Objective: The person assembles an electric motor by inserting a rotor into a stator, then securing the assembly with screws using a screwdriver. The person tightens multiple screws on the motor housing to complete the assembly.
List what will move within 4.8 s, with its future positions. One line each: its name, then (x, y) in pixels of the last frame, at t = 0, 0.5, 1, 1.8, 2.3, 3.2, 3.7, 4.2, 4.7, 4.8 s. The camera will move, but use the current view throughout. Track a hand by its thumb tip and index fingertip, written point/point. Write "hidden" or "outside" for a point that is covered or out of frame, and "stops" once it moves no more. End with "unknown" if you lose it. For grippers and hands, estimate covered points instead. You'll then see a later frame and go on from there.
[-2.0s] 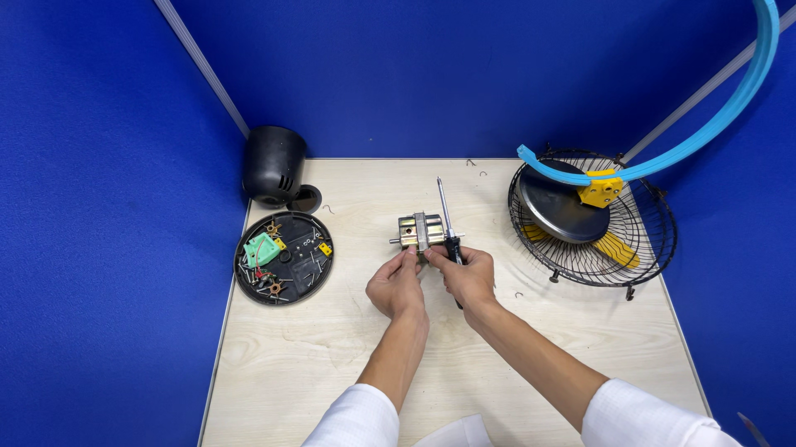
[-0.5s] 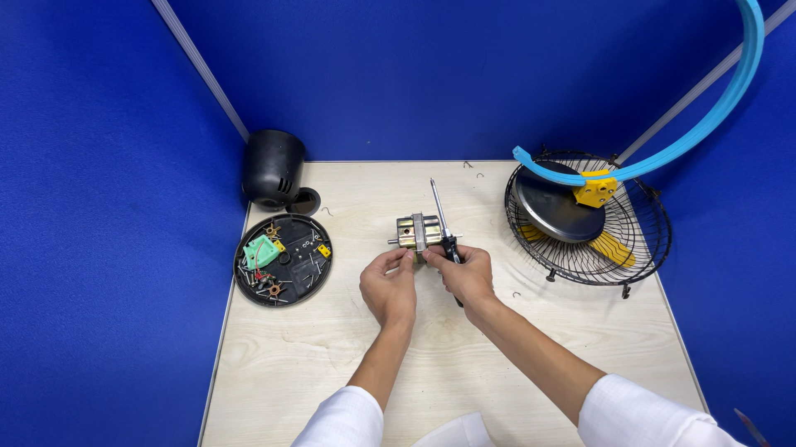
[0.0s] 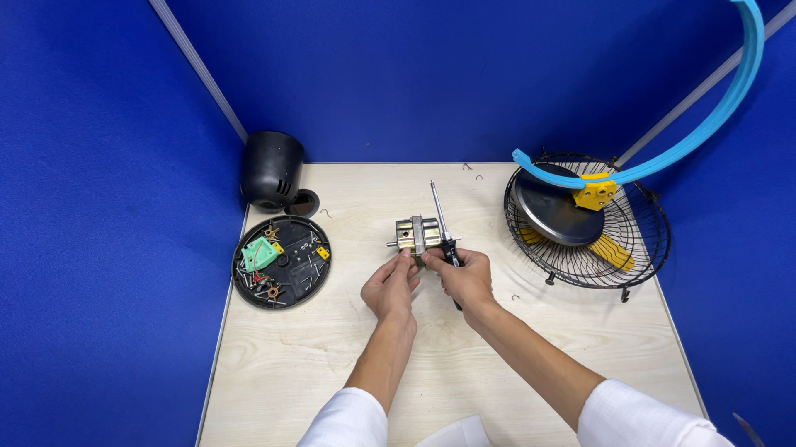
metal electric motor: (418, 235) (417, 235) (418, 236) (418, 233) (420, 235) (419, 236) (419, 235) (417, 240) (415, 260) (414, 263)
black-handled screwdriver: (448, 242) (447, 241) (448, 241) (449, 240) (450, 241) (449, 240) (450, 242) (448, 247) (451, 266) (471, 276)
left hand: (408, 252)/(408, 254) (409, 256)/(408, 257) (408, 251)/(407, 256) (412, 250)/(410, 259) (411, 243)/(408, 266) (416, 263)/(403, 278) (414, 259)/(399, 277) (411, 246)/(407, 262) (410, 275)/(399, 275) (411, 279)/(398, 275)
right hand: (424, 257)/(427, 260) (425, 257)/(427, 259) (426, 258)/(427, 261) (426, 256)/(429, 259) (427, 257)/(430, 259) (427, 257)/(429, 259) (427, 257)/(429, 260) (425, 262)/(427, 267) (430, 277)/(434, 291) (461, 277)/(458, 297)

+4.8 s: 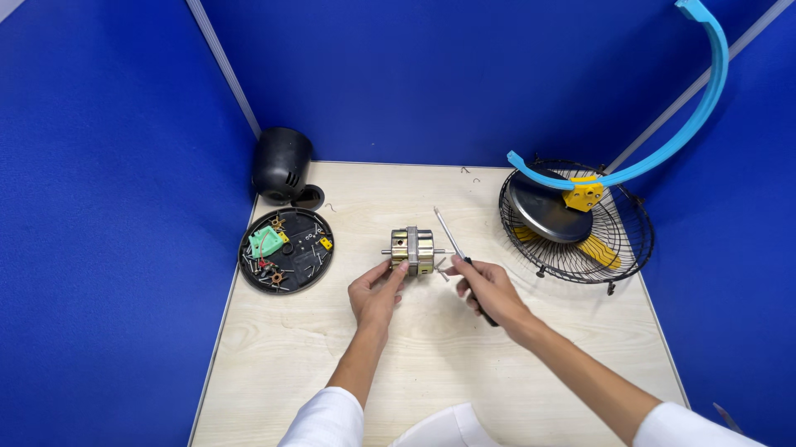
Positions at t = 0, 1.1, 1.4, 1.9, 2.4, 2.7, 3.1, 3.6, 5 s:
left hand: (408, 263)/(396, 261) (404, 261)/(395, 260) (403, 261)/(393, 259) (403, 260)/(394, 258) (403, 261)/(394, 258) (404, 262)/(394, 257) (403, 262)/(394, 258) (402, 264)/(392, 260) (393, 256)/(389, 251)
right hand: (455, 260)/(451, 281) (483, 280)/(485, 268) (487, 277)/(488, 261) (483, 280)/(488, 264) (483, 280)/(484, 266) (480, 278)/(483, 273) (486, 274)/(488, 268) (482, 274)/(483, 268) (468, 275)/(472, 290)

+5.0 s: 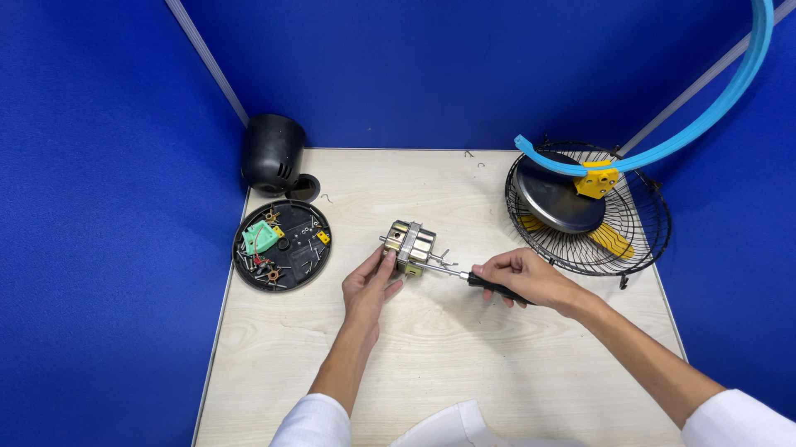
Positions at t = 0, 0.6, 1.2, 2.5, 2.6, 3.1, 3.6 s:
black-handled screwdriver: (466, 276) (465, 283) (464, 283) (464, 286) (464, 287) (459, 292) (458, 293)
right hand: (475, 276)/(479, 290) (470, 302)/(478, 292) (470, 282)/(475, 297) (469, 299)/(476, 304) (467, 294)/(475, 309) (463, 289)/(469, 315) (461, 293)/(468, 320)

